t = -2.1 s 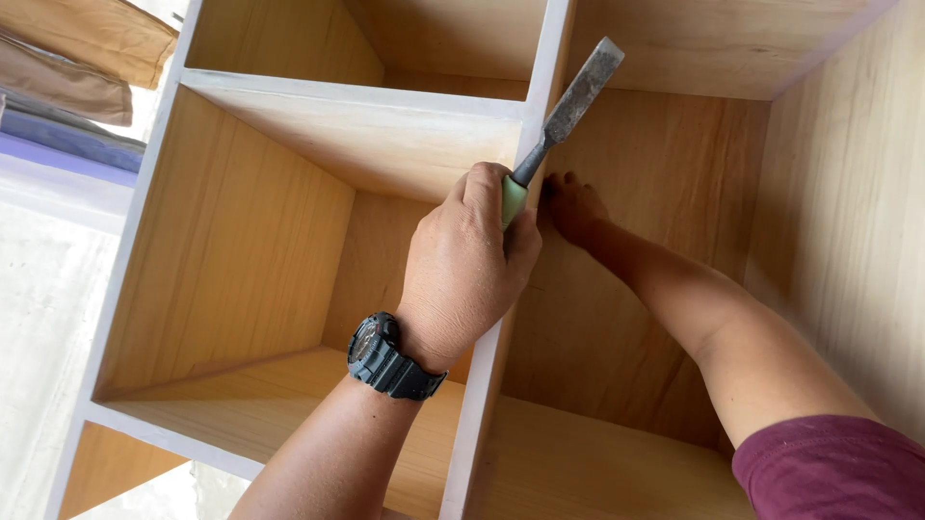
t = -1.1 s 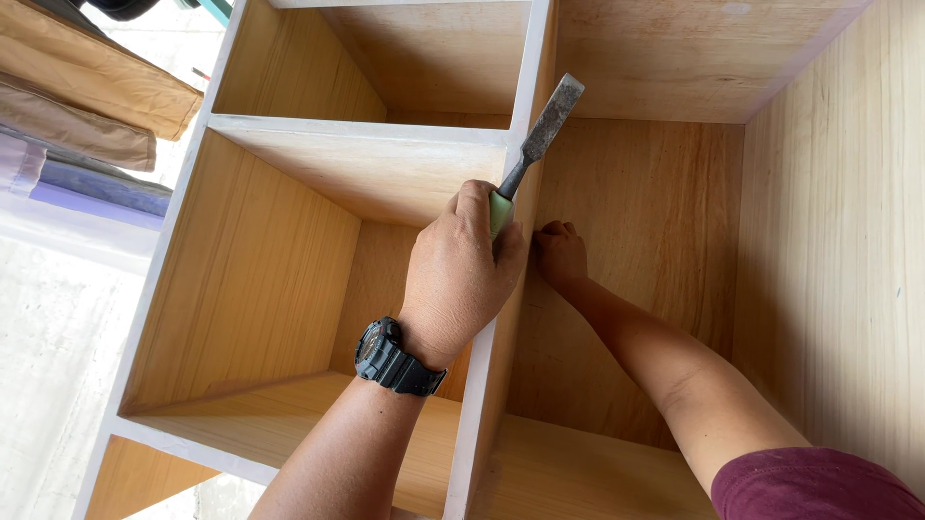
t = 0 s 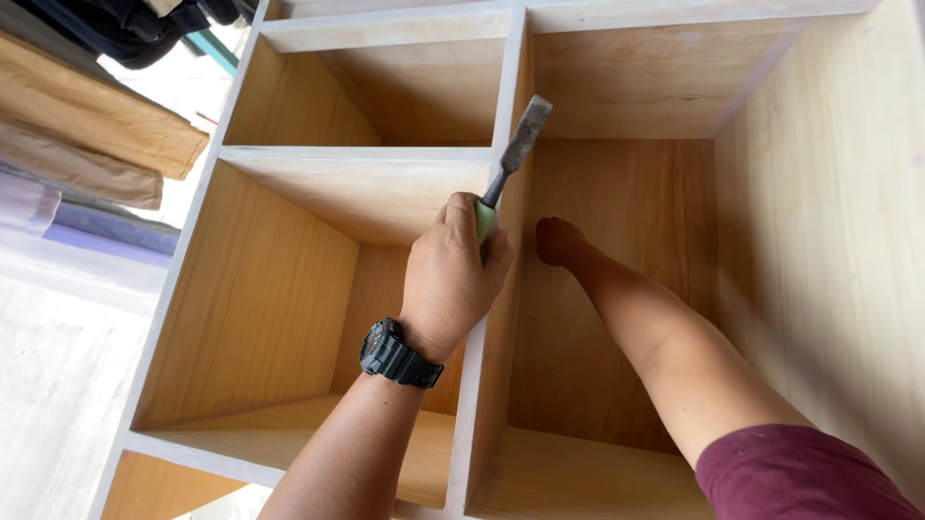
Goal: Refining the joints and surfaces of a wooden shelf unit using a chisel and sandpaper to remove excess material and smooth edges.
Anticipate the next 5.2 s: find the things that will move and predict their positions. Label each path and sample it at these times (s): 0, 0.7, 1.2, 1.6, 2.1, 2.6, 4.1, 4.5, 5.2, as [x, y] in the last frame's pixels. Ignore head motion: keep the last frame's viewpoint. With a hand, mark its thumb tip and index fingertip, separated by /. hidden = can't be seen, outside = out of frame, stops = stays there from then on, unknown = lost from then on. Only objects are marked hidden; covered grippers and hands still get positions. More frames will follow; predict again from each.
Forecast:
chisel with green handle: [504, 173] [480, 179] [480, 186] [502, 177] [502, 186] [501, 185] hidden [489, 181] [499, 185]
left hand: [496, 236]/[477, 215] [481, 235]/[454, 219] [483, 238]/[460, 222] [491, 237]/[473, 222] [490, 238]/[476, 221] [491, 236]/[477, 216] unknown
right hand: [544, 245]/[550, 249] outside [677, 152]/[692, 168] [540, 254]/[538, 247] [532, 282]/[529, 272] [541, 285]/[541, 280] outside [545, 230]/[542, 224] [535, 303]/[521, 273]

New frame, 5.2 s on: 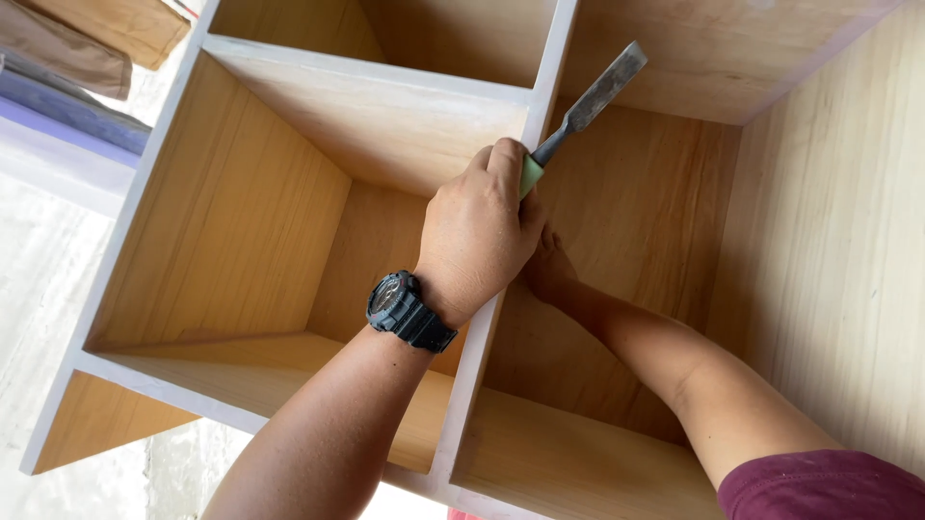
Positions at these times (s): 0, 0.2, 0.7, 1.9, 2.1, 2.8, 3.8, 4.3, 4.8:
chisel with green handle: [556, 139] [562, 137] [554, 131] [549, 139] [548, 135] [490, 129] [491, 134] [497, 131] [528, 120]
left hand: [525, 191]/[515, 171] [527, 195]/[515, 174] [526, 190]/[512, 172] [517, 193]/[506, 171] [518, 191]/[503, 168] [522, 199]/[477, 180] [513, 193]/[477, 196] [517, 189]/[479, 192] [523, 188]/[494, 159]
right hand: [539, 271]/[530, 238] [544, 281]/[526, 248] [619, 189]/[618, 184] [880, 275]/[882, 183] [797, 359]/[772, 308] outside outside outside [752, 55]/[751, 58]

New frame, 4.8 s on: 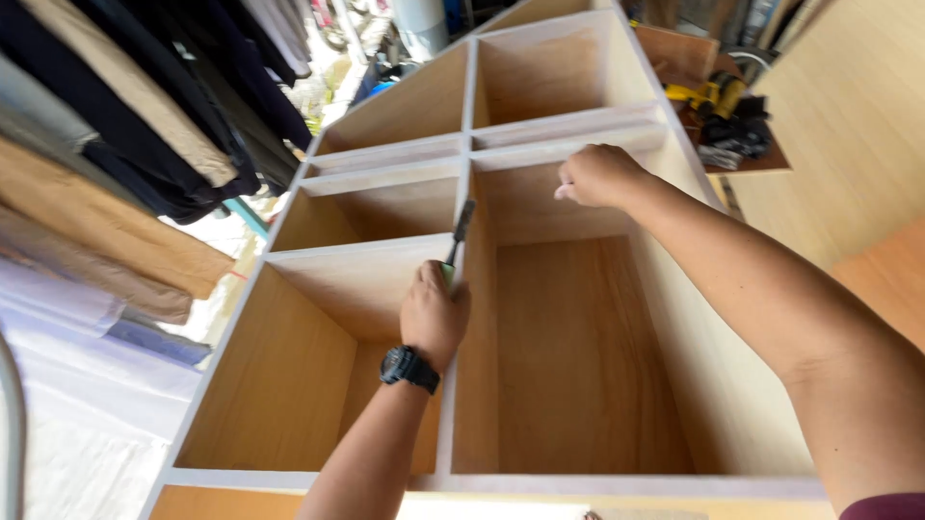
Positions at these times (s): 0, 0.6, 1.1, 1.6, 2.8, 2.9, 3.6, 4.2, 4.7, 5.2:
chisel with green handle: [454, 248] [707, 357] outside outside outside outside [786, 125] [760, 129] [756, 102] [774, 93]
left hand: [462, 287]/[441, 275] [673, 409]/[662, 374] outside outside [887, 301]/[862, 297] [869, 290]/[858, 281] [763, 193]/[751, 198] [750, 157]/[745, 146] [752, 137]/[751, 126] [772, 110]/[760, 115]
right hand: [562, 191]/[566, 192] [736, 381]/[703, 381] outside outside outside outside [793, 124]/[781, 126] [773, 121]/[762, 124] [764, 94]/[754, 101] [781, 93]/[771, 92]

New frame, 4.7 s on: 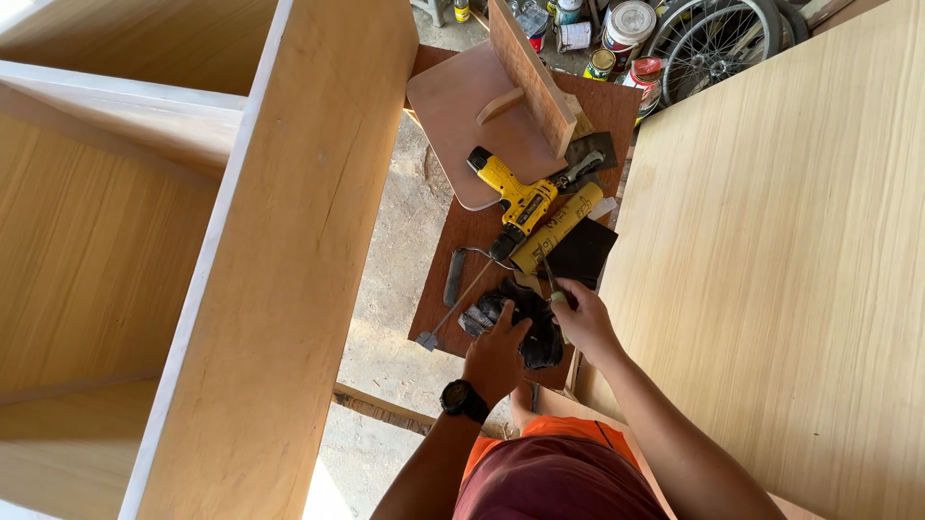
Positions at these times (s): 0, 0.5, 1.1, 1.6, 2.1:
chisel with green handle: [554, 287] [562, 309] [584, 137] [561, 140] [561, 140]
wooden-handled paintbrush: [574, 111] [574, 111] [574, 111] [553, 104] [589, 67]
left hand: [513, 351]/[530, 321] [521, 364]/[518, 345] [535, 299]/[532, 290] [538, 264]/[534, 259] [540, 239]/[531, 247]
right hand: [555, 297]/[556, 281] [554, 333]/[561, 303] [585, 132]/[583, 126] [562, 95]/[560, 107] [585, 78]/[586, 72]

